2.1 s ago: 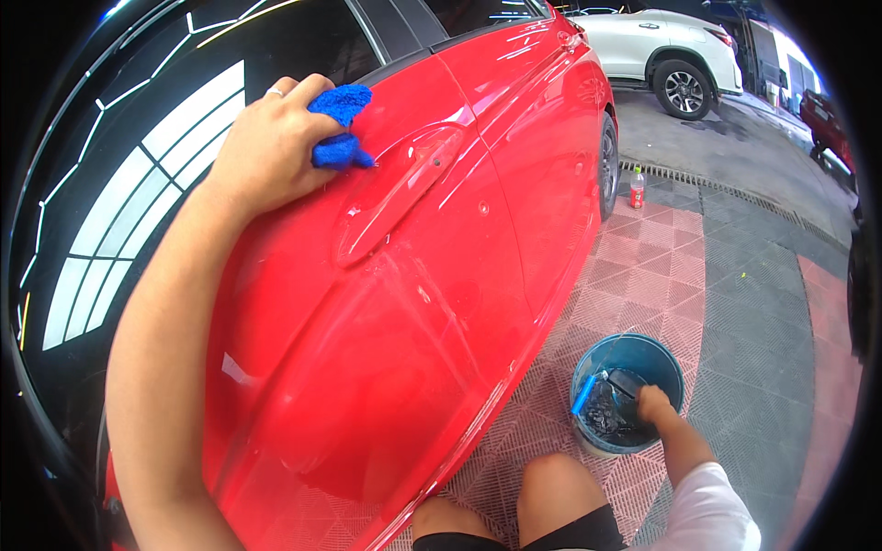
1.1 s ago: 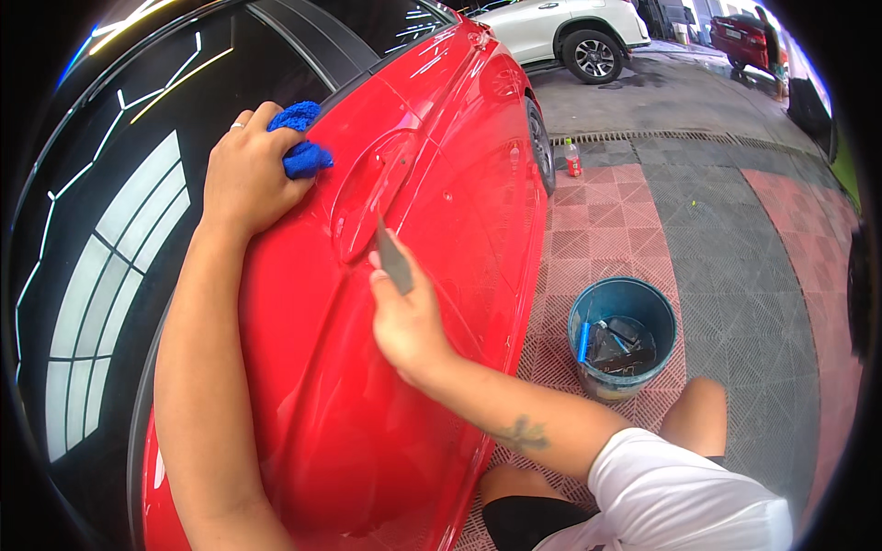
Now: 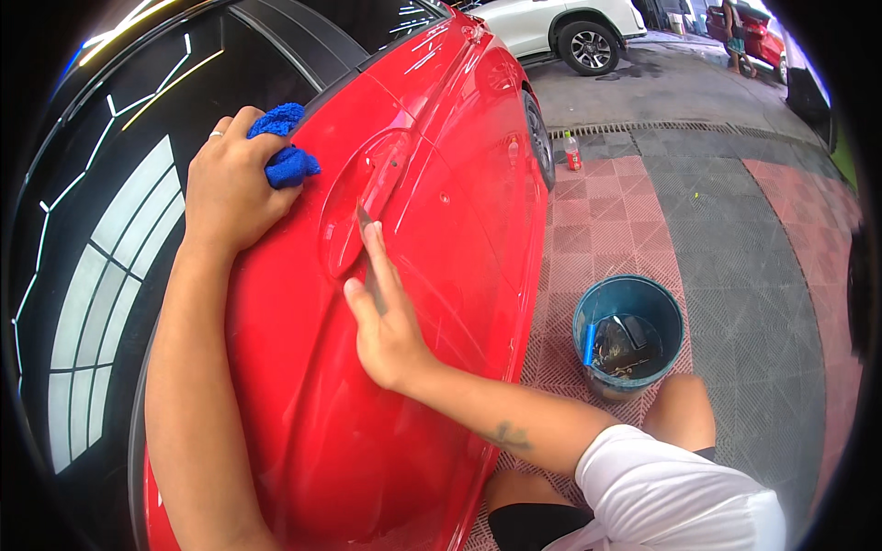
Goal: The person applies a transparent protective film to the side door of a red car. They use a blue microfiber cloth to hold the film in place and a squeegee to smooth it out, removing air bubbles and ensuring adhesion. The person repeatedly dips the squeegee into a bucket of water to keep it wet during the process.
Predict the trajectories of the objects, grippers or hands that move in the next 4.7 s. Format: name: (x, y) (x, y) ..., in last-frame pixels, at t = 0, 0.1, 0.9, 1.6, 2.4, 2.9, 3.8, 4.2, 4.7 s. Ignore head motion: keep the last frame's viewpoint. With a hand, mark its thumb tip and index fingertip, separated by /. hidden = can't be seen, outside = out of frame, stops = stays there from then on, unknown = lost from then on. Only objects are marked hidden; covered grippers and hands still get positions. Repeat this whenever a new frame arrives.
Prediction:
gray flexible squeegee sheet: (369, 255) (376, 261) (401, 208) (392, 238) (432, 183) (375, 263) (522, 250) (458, 221) (384, 244)
right hand: (348, 270)/(376, 218) (351, 263)/(378, 212) (373, 230)/(391, 182) (373, 241)/(394, 188) (419, 189)/(403, 181) (356, 259)/(365, 230) (521, 245)/(521, 234) (446, 227)/(450, 208) (377, 234)/(379, 224)

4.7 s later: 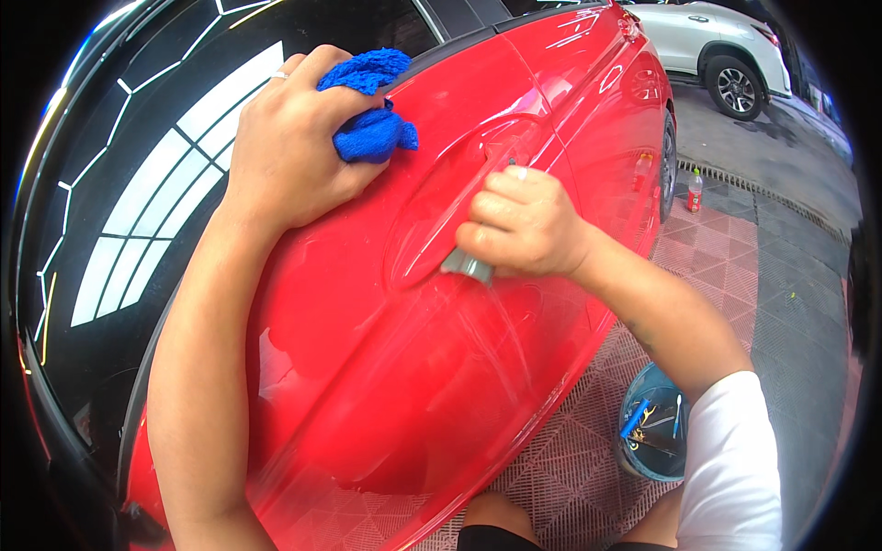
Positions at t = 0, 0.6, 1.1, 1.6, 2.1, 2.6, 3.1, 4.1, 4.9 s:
blue microfiber cloth: (369, 107) (376, 106) (369, 108) (378, 106) (382, 103) (375, 106) (384, 103) (386, 120) (388, 120)
gray flexible squeegee sheet: (469, 264) (476, 256) (447, 281) (498, 243) (486, 249) (444, 288) (474, 258) (455, 280) (476, 263)
left hand: (364, 150)/(368, 107) (367, 147)/(373, 105) (360, 150)/(370, 102) (365, 145)/(373, 99) (369, 147)/(378, 101) (364, 145)/(372, 99) (393, 132)/(389, 97) stops
right hand: (464, 247)/(470, 239) (457, 256)/(473, 244) (451, 265)/(454, 251) (484, 240)/(490, 215) (473, 248)/(474, 232) (452, 258)/(461, 251) (466, 246)/(476, 238) (464, 253)/(472, 247) (466, 246)/(472, 239)

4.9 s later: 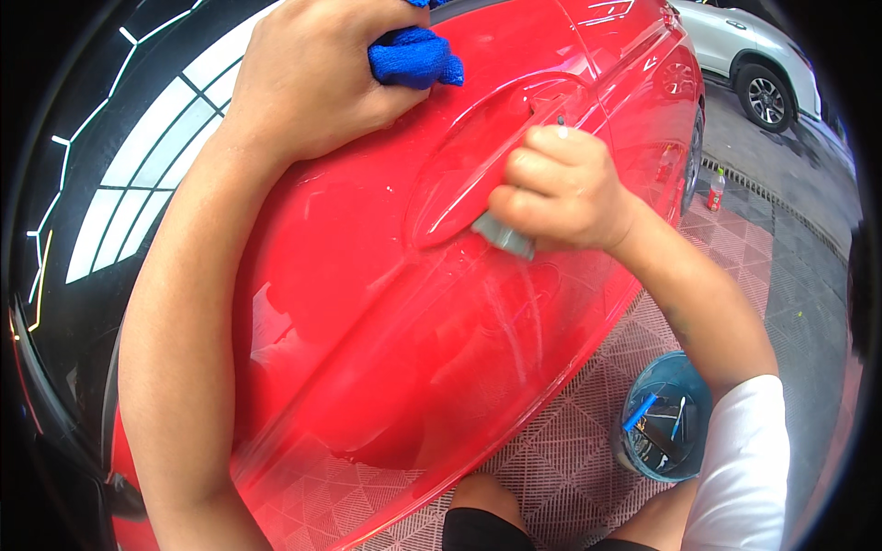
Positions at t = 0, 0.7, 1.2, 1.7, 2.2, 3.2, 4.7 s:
blue microfiber cloth: (415, 52) (419, 52) (431, 33) (432, 21) (438, 17) (371, 45) (418, 39)
gray flexible squeegee sheet: (504, 236) (449, 269) (464, 263) (470, 262) (615, 134) hidden (483, 219)
left hand: (418, 66)/(418, 29) (415, 65)/(406, 38) (414, 66)/(395, 41) (414, 66)/(415, 28) (415, 66)/(415, 30) (358, 82)/(385, 38) (396, 76)/(418, 31)
right hand: (494, 213)/(503, 206) (452, 247)/(466, 236) (421, 232)/(449, 251) (426, 219)/(460, 242) (565, 125)/(578, 147) (649, 436)/(652, 433) (519, 241)/(509, 193)

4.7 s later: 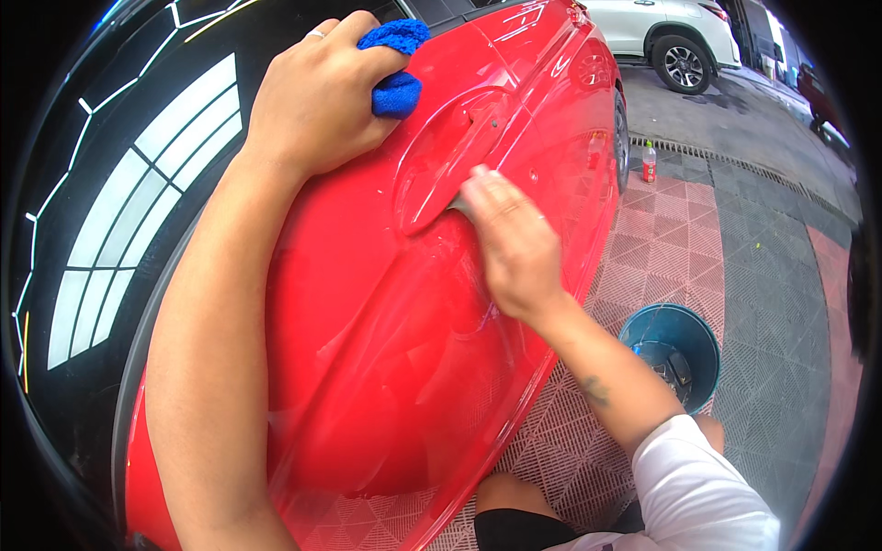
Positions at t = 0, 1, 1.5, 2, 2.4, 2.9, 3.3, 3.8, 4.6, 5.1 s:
gray flexible squeegee sheet: (460, 204) (452, 187) (469, 177) (484, 158) (443, 181) (464, 159) (483, 116) (482, 132) (573, 187) (467, 243)
left hand: (380, 99)/(395, 62) (384, 92)/(378, 83) (382, 99)/(393, 62) (384, 101)/(393, 64) (382, 94)/(377, 83) (388, 93)/(383, 84) (381, 102)/(392, 65) (377, 102)/(388, 68) (379, 101)/(392, 65) (383, 100)/(396, 64)
right hand: (492, 216)/(477, 179) (468, 226)/(436, 189) (467, 223)/(439, 183) (482, 212)/(444, 185) (470, 218)/(427, 206) (477, 208)/(435, 201) (492, 164)/(457, 140) (493, 178)/(484, 132) (589, 170)/(575, 144) (465, 235)/(452, 204)

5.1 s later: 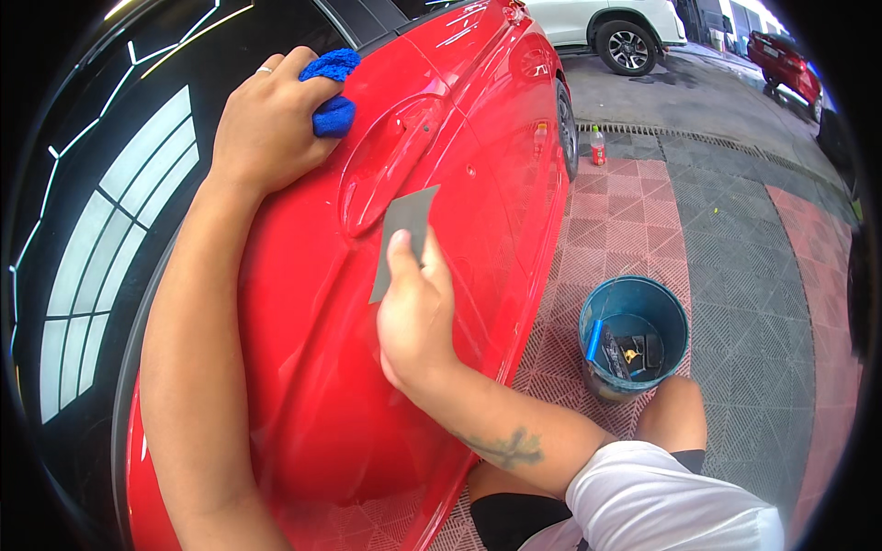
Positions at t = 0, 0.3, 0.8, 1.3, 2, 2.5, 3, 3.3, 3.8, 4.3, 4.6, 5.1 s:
blue microfiber cloth: (332, 92) (333, 94) (332, 95) (335, 104) (269, 149) (228, 176) (250, 173) (248, 191) (230, 198) (231, 203) (244, 180) (242, 176)
gray flexible squeegee sheet: (404, 237) (385, 237) (527, 169) (594, 367) (556, 385) (521, 399) (496, 354) (526, 371) (734, 341) hidden hidden hidden
small white scrap of tape: hidden hidden hidden hidden hidden (515, 326) (527, 328) (539, 329) (747, 314) (771, 334) (786, 348) (786, 348)
left hand: (321, 124)/(330, 90) (319, 124)/(328, 89) (314, 125)/(321, 94) (315, 118)/(333, 84) (256, 176)/(274, 110) (229, 195)/(233, 125) (246, 207)/(253, 126) (248, 222)/(238, 149) (230, 214)/(219, 157) (228, 216)/(213, 162) (234, 205)/(238, 136) (240, 202)/(237, 137)
right hand: (399, 229)/(389, 206) (382, 226)/(376, 210) (537, 159)/(520, 156) (591, 375)/(602, 371) (624, 396)/(628, 386) (516, 382)/(522, 382) (505, 332)/(503, 336) (514, 347)/(512, 349) (723, 337)/(729, 339) (736, 478)/(742, 475) (754, 426)/(755, 423) (664, 339)/(659, 334)

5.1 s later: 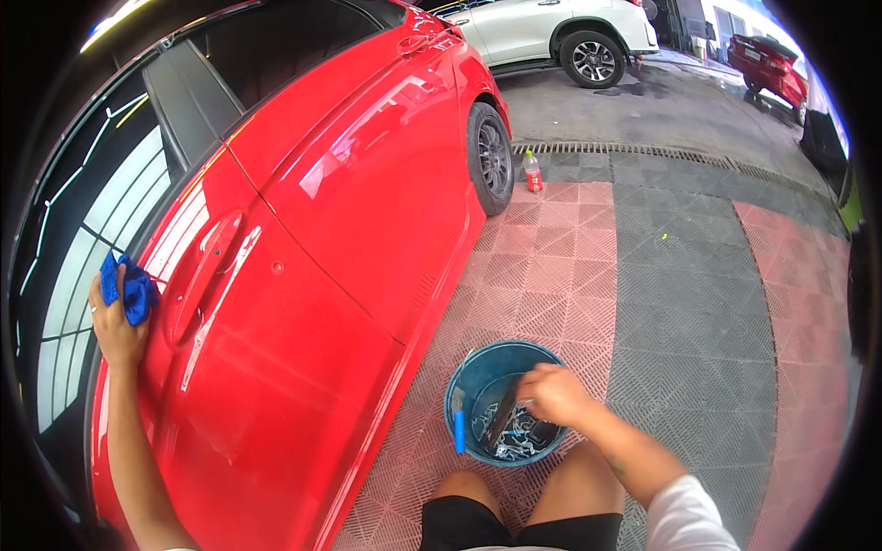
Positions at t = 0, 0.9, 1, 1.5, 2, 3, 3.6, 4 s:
blue microfiber cloth: (127, 287) (132, 288) (129, 290) (222, 233) (208, 251) (197, 293) (169, 224) (167, 225)
teal bucket with blue handle grip: (509, 404) (509, 404) (509, 404) (509, 404) (509, 404) (541, 383) (545, 370) (546, 371)
left hand: (131, 301)/(118, 264) (135, 304)/(128, 267) (136, 304)/(126, 268) (224, 247)/(227, 228) (210, 257)/(200, 235) (191, 301)/(196, 282) (169, 244)/(166, 212) (169, 243)/(163, 211)
right hand: (532, 407)/(524, 402) (528, 397)/(529, 389) (524, 400)/(526, 390) (537, 393)/(540, 386) (551, 413)/(553, 410) (576, 363)/(572, 359) (583, 362)/(585, 353) (575, 370)/(579, 357)

